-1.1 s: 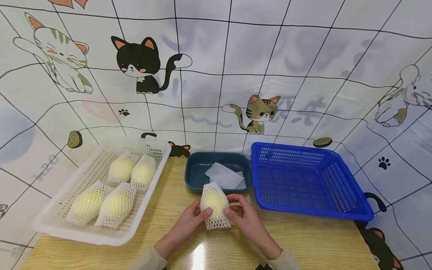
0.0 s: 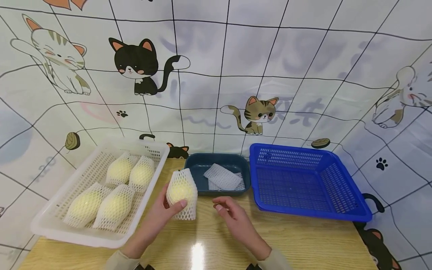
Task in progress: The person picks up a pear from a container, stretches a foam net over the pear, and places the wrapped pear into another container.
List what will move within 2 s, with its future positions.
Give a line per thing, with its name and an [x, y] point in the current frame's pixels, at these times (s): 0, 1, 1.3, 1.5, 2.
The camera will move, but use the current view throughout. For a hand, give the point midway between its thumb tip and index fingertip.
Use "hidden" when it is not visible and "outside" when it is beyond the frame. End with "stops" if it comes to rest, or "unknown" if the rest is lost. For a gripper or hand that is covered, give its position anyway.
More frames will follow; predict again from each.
yellow pear in white foam net: [182, 194] [121, 184] [110, 186] [104, 184] [102, 182]
left hand: [182, 189] [123, 181] [112, 182] [105, 182] [103, 179]
right hand: [217, 204] [169, 218] [154, 225] [143, 231] [134, 240]

